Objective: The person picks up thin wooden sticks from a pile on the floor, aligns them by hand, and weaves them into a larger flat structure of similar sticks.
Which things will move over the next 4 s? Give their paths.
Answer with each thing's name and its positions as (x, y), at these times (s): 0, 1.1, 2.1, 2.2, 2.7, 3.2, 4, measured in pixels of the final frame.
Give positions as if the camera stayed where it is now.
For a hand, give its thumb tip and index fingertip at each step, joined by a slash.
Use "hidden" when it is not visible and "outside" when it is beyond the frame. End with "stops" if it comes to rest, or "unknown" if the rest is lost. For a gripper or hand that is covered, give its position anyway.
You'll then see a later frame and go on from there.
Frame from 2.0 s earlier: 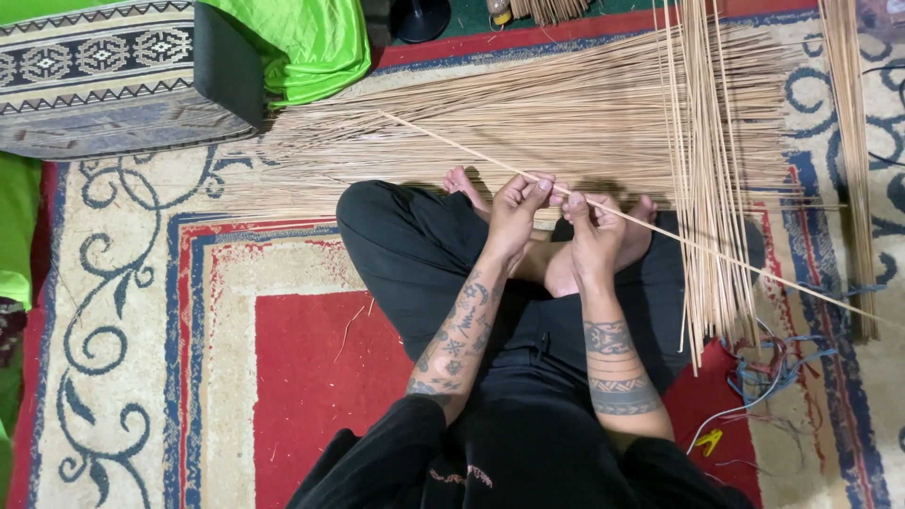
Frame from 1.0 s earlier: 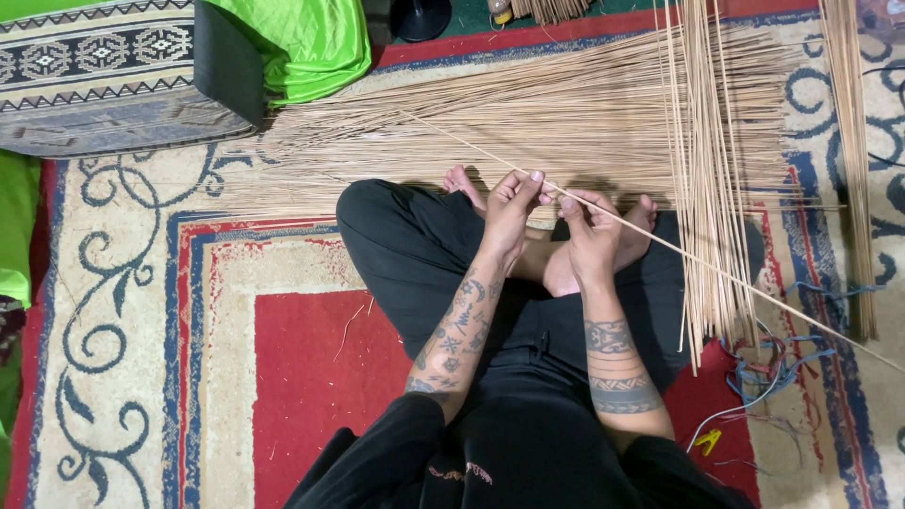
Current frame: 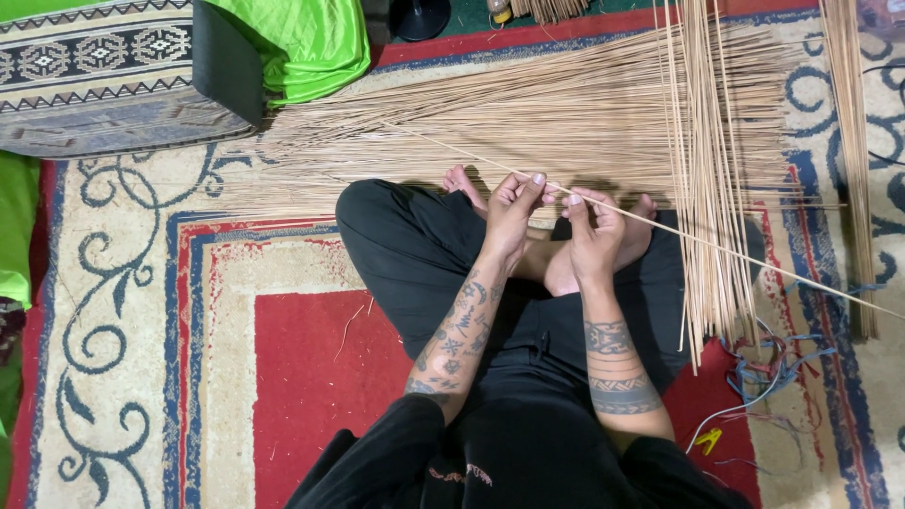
single long thin wooden stick: (639, 218) (637, 204) (697, 244) (708, 242) (715, 253) (683, 238) (662, 226)
left hand: (542, 176)/(543, 180) (457, 158)/(465, 150) (513, 170)/(527, 163) (500, 164)/(513, 152) (541, 179)/(547, 163) (552, 179)/(564, 170) (532, 179)/(540, 157)
right hand: (574, 195)/(574, 188) (612, 194)/(603, 187) (608, 198)/(586, 194) (622, 196)/(598, 191) (608, 195)/(589, 192) (596, 194)/(576, 193) (603, 195)/(587, 187)

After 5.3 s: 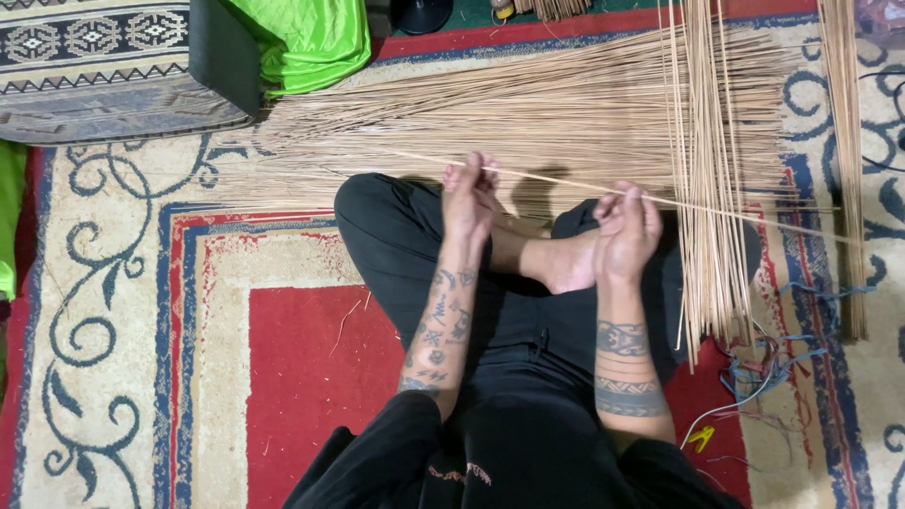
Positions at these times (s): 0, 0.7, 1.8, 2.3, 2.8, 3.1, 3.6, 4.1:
single long thin wooden stick: (608, 191) (517, 180) (491, 167) (406, 140) (367, 164) (311, 135) (621, 89) (728, 178)
left hand: (472, 157)/(476, 160) (510, 162)/(530, 162) (498, 165)/(498, 168) (510, 167)/(506, 167) (400, 161)/(401, 151) (400, 156)/(400, 142) (544, 190)/(556, 170) (538, 196)/(542, 191)
right hand: (636, 190)/(623, 181) (663, 189)/(653, 181) (613, 192)/(600, 186) (606, 191)/(594, 185) (652, 192)/(705, 194) (569, 215)/(557, 205) (602, 192)/(590, 185) (592, 191)/(589, 185)

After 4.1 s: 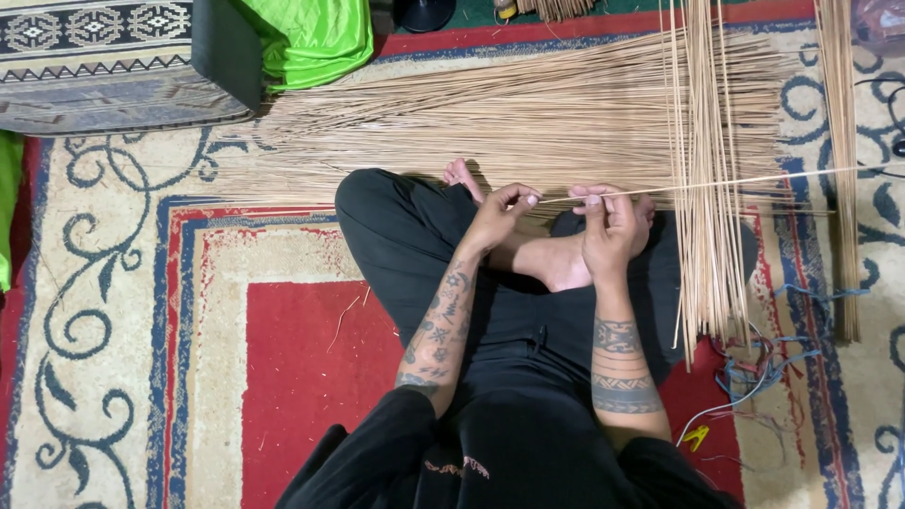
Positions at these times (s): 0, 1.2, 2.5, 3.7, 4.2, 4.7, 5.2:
single long thin wooden stick: (728, 182) (683, 230) (631, 206) (563, 182) (553, 182) (501, 176) (438, 158)
left hand: (539, 198)/(543, 193) (471, 165)/(468, 168) (501, 168)/(515, 156) (536, 185)/(540, 154) (455, 157)/(462, 149) (483, 164)/(488, 158) (488, 164)/(490, 156)
right hand: (594, 194)/(590, 188) (602, 199)/(585, 187) (587, 195)/(579, 186) (614, 193)/(600, 185) (627, 191)/(619, 184) (635, 194)/(631, 188) (612, 192)/(610, 185)

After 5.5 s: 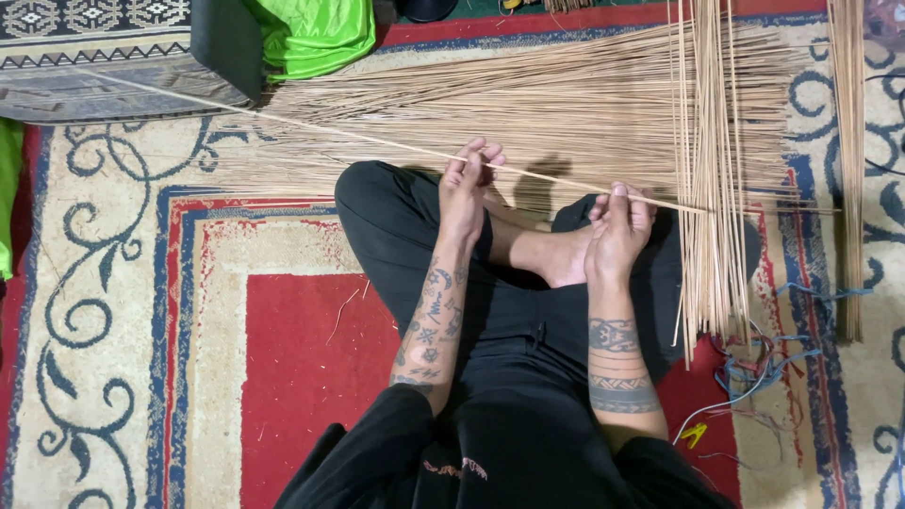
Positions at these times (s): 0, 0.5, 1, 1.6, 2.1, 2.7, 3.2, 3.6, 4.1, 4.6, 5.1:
single long thin wooden stick: (389, 143) (324, 125) (291, 118) (408, 134) (576, 158) (496, 127) (431, 101) (464, 134) (747, 142) (747, 200) (736, 168)
left hand: (478, 157)/(481, 142) (494, 161)/(495, 145) (485, 157)/(480, 165) (342, 99)/(366, 100) (522, 105)/(545, 122) (558, 185)/(564, 184) (454, 113)/(462, 108) (275, 110)/(287, 79) (489, 142)/(499, 139) (599, 196)/(596, 188) (589, 192)/(588, 193)
right hand: (617, 188)/(615, 183) (608, 186)/(604, 182) (581, 196)/(586, 184) (645, 246)/(642, 234) (674, 248)/(663, 241) (837, 245)/(828, 219) (596, 238)/(577, 227) (728, 272)/(711, 258) (775, 215)/(767, 194) (789, 215)/(792, 202) (739, 242)/(739, 239)

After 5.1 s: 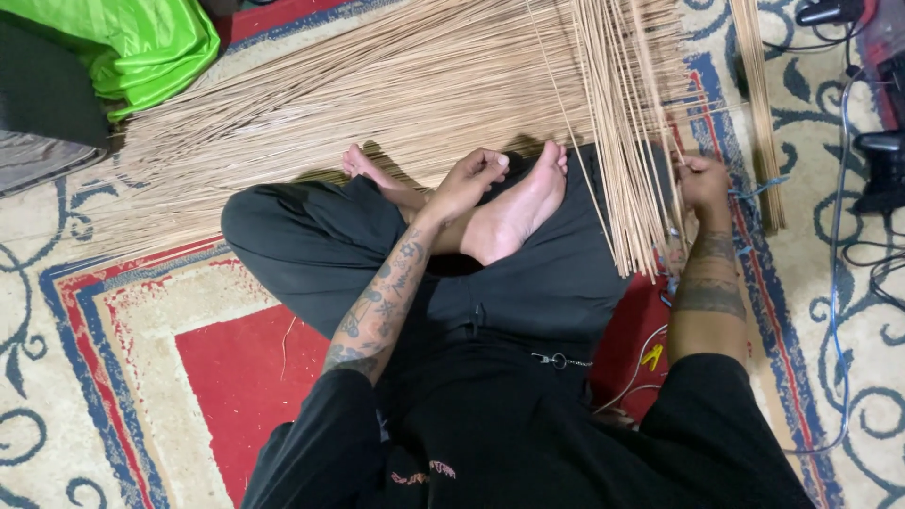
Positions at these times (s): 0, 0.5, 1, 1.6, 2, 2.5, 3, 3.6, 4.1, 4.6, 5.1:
bundle of thin wooden sticks: (615, 106) (639, 108) (566, 79) (535, 95) (589, 120) (617, 133) (657, 65) (560, 46) (661, 66) (513, 105) (495, 106)
left hand: (504, 161)/(505, 159) (595, 94)/(573, 114) (610, 116)/(583, 114) (557, 115)/(554, 124) (578, 132)/(569, 136) (595, 135)/(586, 142) (577, 130)/(562, 84) (500, 211)/(505, 185) (578, 158)/(558, 123) (552, 130)/(538, 132) (532, 146)/(523, 144)
right hand: (671, 162)/(671, 158) (659, 127)/(657, 142) (566, 186)/(574, 168) (695, 152)/(695, 142) (700, 175)/(694, 188) (579, 230)/(594, 215) (576, 78)/(567, 85) (490, 77)/(489, 61) (604, 126)/(603, 118) (508, 210)/(510, 185) (509, 209)/(507, 201)

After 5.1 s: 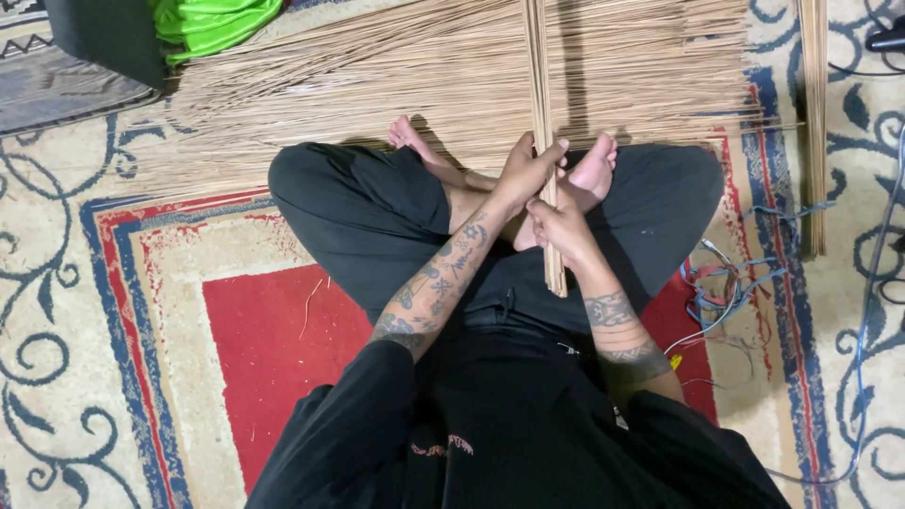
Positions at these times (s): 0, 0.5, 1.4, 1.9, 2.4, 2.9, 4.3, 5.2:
bundle of thin wooden sticks: (540, 85) (628, 75) (660, 72) (646, 89) (643, 90) (646, 81) (681, 100) (696, 49)
left hand: (564, 140)/(555, 137) (524, 153)/(522, 154) (527, 154)/(528, 157) (527, 151)/(528, 155) (527, 152)/(525, 157) (521, 156)/(523, 156) (480, 146)/(481, 136) (482, 162)/(486, 162)
right hand: (532, 199)/(531, 191) (632, 177)/(643, 171) (666, 159)/(677, 158) (635, 162)/(680, 146) (640, 149)/(666, 136) (651, 145)/(667, 135) (636, 118)/(684, 86) (526, 163)/(521, 153)

